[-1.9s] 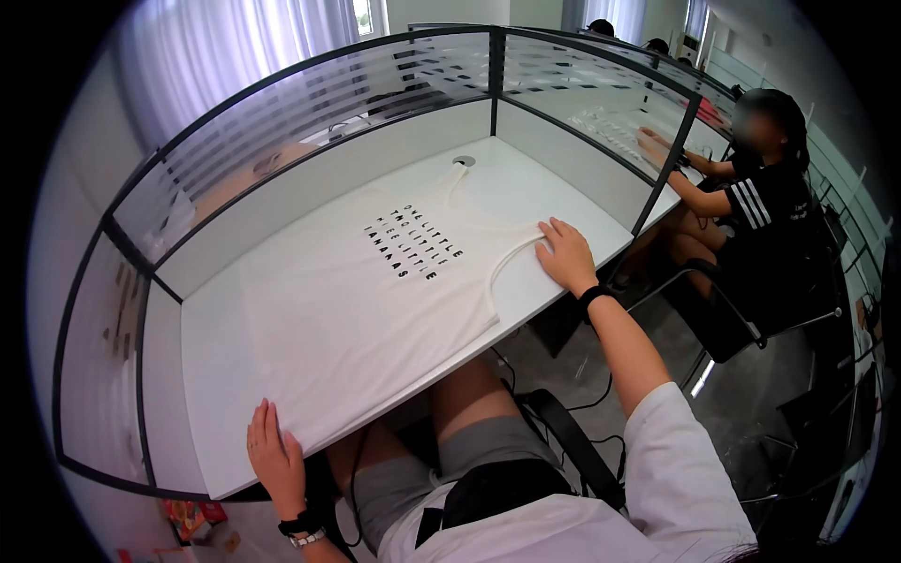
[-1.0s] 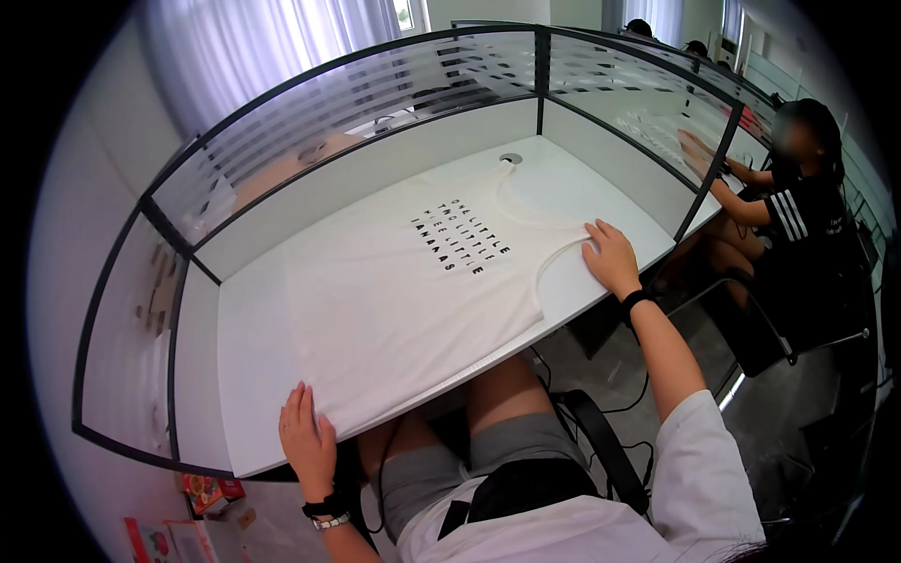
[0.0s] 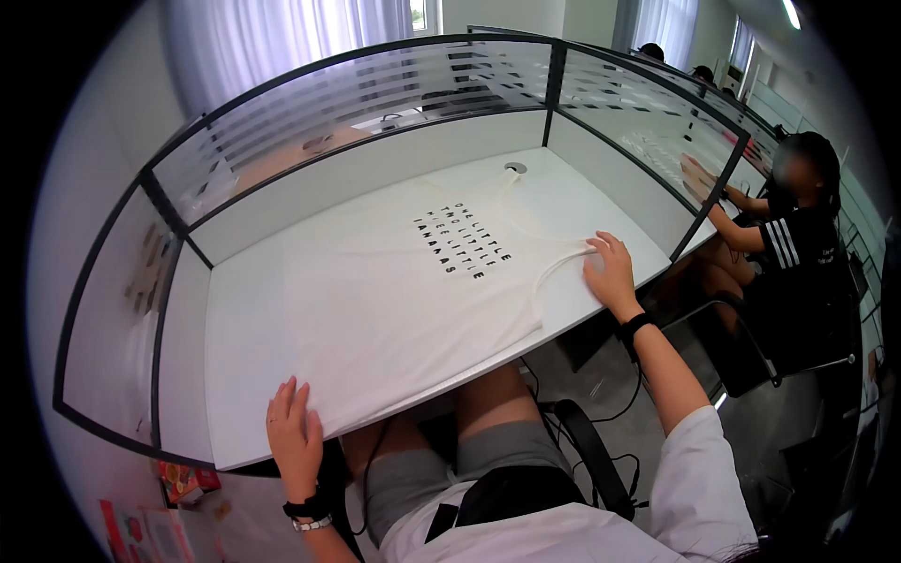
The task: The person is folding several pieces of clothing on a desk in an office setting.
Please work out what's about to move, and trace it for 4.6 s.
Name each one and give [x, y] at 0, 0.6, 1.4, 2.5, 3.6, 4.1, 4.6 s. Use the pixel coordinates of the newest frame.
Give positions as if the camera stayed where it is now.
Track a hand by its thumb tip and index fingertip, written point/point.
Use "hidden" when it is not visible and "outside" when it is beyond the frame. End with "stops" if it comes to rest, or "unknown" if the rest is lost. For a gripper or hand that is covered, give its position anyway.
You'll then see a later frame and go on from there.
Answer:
left hand: [309, 412]/[302, 385] [308, 414]/[303, 427] [310, 422]/[303, 430] [378, 261]/[372, 238] [345, 262]/[332, 241] [353, 275]/[329, 244] [324, 270]/[313, 240]
right hand: [590, 256]/[591, 240] [531, 327]/[541, 331] [532, 323]/[544, 321] [457, 248]/[453, 217] [493, 230]/[496, 200] unknown

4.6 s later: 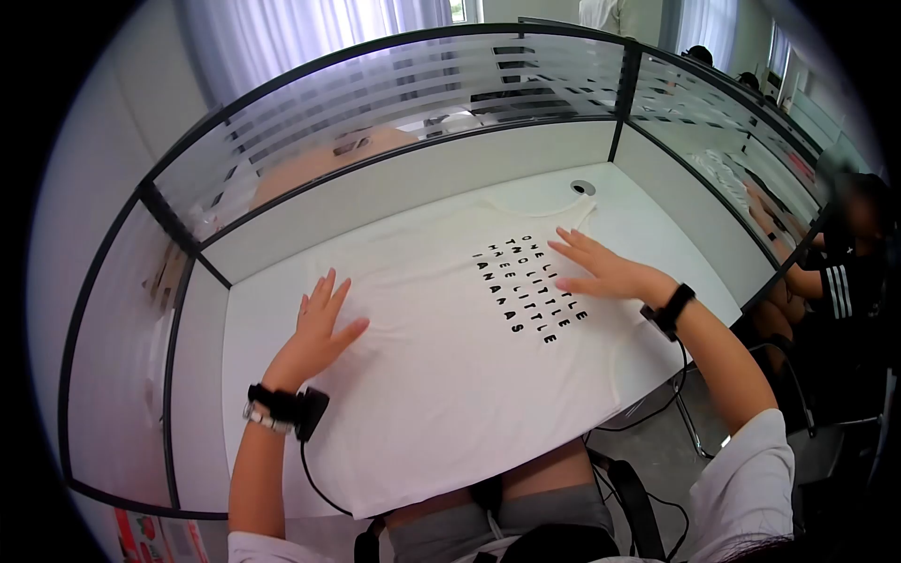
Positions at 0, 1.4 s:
left hand: [361, 319]/[346, 277] [358, 484]/[341, 438]

